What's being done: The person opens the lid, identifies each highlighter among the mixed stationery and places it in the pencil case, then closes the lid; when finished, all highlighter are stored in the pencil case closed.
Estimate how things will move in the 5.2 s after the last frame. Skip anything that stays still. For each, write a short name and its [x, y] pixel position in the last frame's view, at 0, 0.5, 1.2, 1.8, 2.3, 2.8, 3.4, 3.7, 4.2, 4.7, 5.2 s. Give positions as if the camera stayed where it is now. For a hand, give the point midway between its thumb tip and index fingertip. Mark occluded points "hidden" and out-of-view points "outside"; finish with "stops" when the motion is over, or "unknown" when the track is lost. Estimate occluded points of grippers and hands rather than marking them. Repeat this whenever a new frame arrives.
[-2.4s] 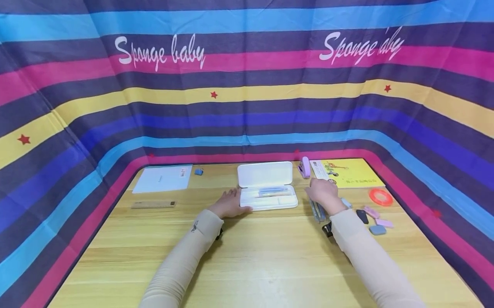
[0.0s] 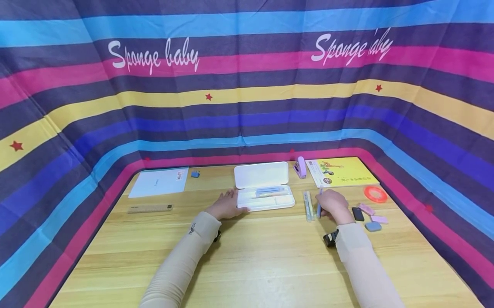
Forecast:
blue highlighter: [320, 204] [320, 194] [293, 188] [270, 190] stops
right hand: [321, 203] [323, 190] [293, 189] [271, 191] [267, 189] [269, 190] [288, 188] [308, 201] [312, 207] [314, 208] [316, 210]

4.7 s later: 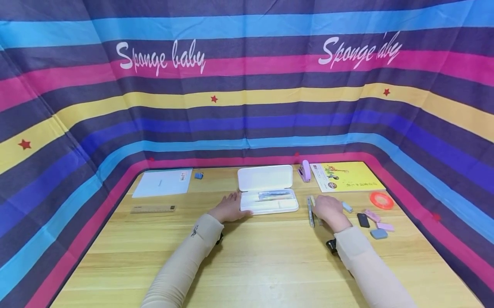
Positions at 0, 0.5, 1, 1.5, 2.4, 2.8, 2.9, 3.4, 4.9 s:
yellow highlighter: [314, 209] [318, 211] [322, 208] [320, 198] [289, 190] [276, 194] stops
right hand: [319, 212] [320, 215] [323, 210] [321, 200] [294, 195] [281, 196] [279, 197] [275, 196] [321, 203]

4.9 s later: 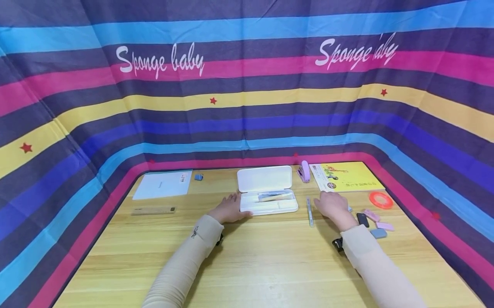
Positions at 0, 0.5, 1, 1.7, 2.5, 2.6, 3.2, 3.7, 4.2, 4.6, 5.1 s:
pale green highlighter: [310, 213] [310, 213] [310, 213] [318, 212] [309, 195] [305, 192] [274, 193] stops
right hand: [320, 202] [316, 206] [313, 211] [319, 213] [311, 197] [308, 196] [280, 192] [273, 193] [273, 195] [275, 198] unknown

